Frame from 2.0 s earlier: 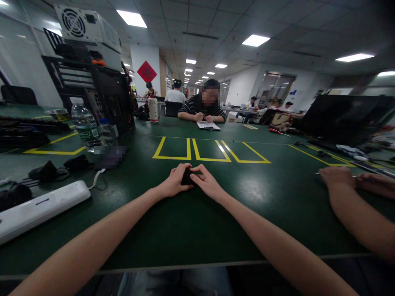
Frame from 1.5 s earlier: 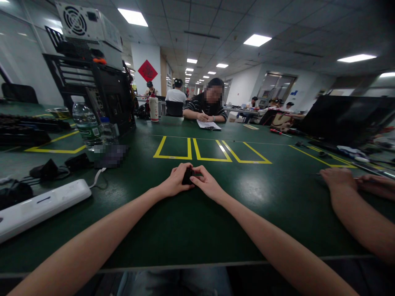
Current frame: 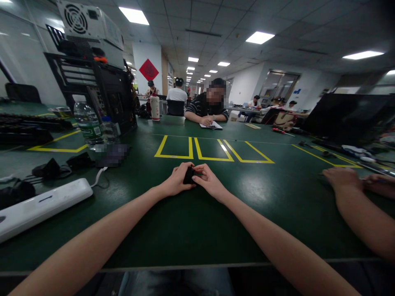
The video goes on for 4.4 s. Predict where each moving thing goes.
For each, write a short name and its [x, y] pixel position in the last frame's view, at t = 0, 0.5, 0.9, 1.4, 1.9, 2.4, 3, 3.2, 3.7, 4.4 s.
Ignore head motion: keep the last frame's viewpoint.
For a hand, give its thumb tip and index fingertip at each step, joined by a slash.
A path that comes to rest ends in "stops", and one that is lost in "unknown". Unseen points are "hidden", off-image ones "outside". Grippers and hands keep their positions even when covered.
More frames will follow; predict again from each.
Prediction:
right hand: [194, 178]/[194, 170] [195, 178]/[194, 173] [194, 178]/[193, 170] [195, 177]/[194, 171] [195, 177]/[195, 172] [195, 179]/[194, 171] [195, 176]/[192, 169] [194, 181]/[193, 171] [197, 179]/[193, 171] [202, 186]/[206, 172]

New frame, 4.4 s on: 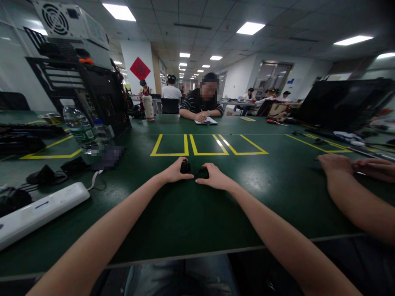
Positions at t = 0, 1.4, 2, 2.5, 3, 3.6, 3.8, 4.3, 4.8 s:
black computer mouse: [186, 168] [89, 215] [79, 218] [176, 171] [187, 174] [187, 174] [186, 174] [189, 172] [189, 171]
left hand: [192, 177]/[189, 161] [96, 229]/[102, 199] [84, 234]/[97, 204] [182, 184]/[183, 164] [194, 185]/[194, 164] [193, 186]/[194, 165] [192, 185]/[193, 165] [193, 183]/[194, 163] [192, 181]/[195, 163]
right hand: [197, 181]/[201, 167] [83, 227]/[95, 208] [76, 230]/[88, 210] [181, 174]/[180, 167] [192, 179]/[191, 168] [191, 174]/[191, 171] [190, 179]/[191, 171] [191, 176]/[193, 168] [193, 172]/[193, 165]

